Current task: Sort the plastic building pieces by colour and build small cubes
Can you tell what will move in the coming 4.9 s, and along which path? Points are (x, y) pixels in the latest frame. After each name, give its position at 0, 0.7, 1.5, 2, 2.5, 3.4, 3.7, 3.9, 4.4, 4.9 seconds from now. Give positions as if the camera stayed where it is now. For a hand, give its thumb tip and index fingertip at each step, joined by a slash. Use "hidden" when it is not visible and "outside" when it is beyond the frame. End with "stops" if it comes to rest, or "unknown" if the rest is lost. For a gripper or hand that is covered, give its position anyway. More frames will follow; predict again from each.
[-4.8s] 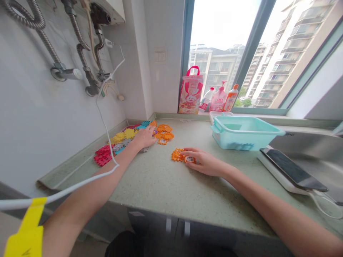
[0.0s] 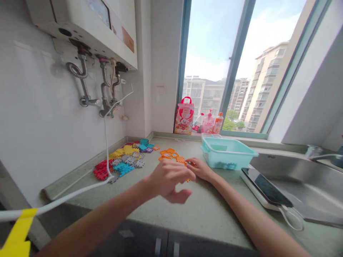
stack of orange building pieces: hidden hidden hidden hidden hidden (166, 158) (163, 158) (159, 157) (161, 157) (171, 158)
stack of orange building pieces: hidden hidden hidden hidden hidden (194, 166) (195, 166) (194, 164) (186, 163) (185, 163)

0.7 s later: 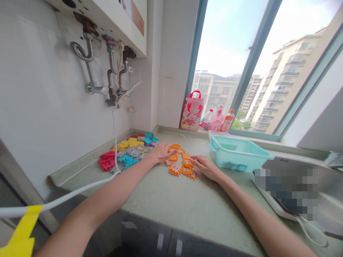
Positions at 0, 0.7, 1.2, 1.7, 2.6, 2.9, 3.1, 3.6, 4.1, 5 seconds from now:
stack of orange building pieces: hidden hidden hidden hidden (171, 154) (167, 154) (164, 152) (166, 152) (176, 154) (176, 163)
stack of orange building pieces: hidden hidden hidden hidden (200, 164) (201, 164) (200, 161) (192, 159) (191, 160) (192, 163)
left hand: (176, 150)/(172, 146) (179, 159)/(177, 153) (176, 161)/(176, 155) (170, 158)/(174, 155) (166, 157)/(167, 151) (162, 156)/(163, 153) (165, 150)/(163, 149) (165, 156)/(165, 153) (179, 159)/(179, 154) (174, 169)/(180, 161)
right hand: (193, 161)/(190, 160) (192, 168)/(189, 164) unknown

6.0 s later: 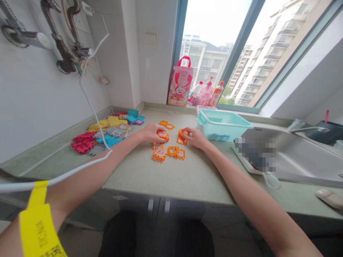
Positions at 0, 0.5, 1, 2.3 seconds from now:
stack of orange building pieces: (163, 136) (156, 137) (159, 137) (152, 125)
left hand: (166, 142)/(165, 135) (155, 146)/(161, 136) (157, 144)/(162, 137) (154, 130)/(154, 127)
right hand: (182, 135)/(181, 132) (184, 134)/(184, 132) (182, 141)/(182, 138) (182, 142)/(180, 137)

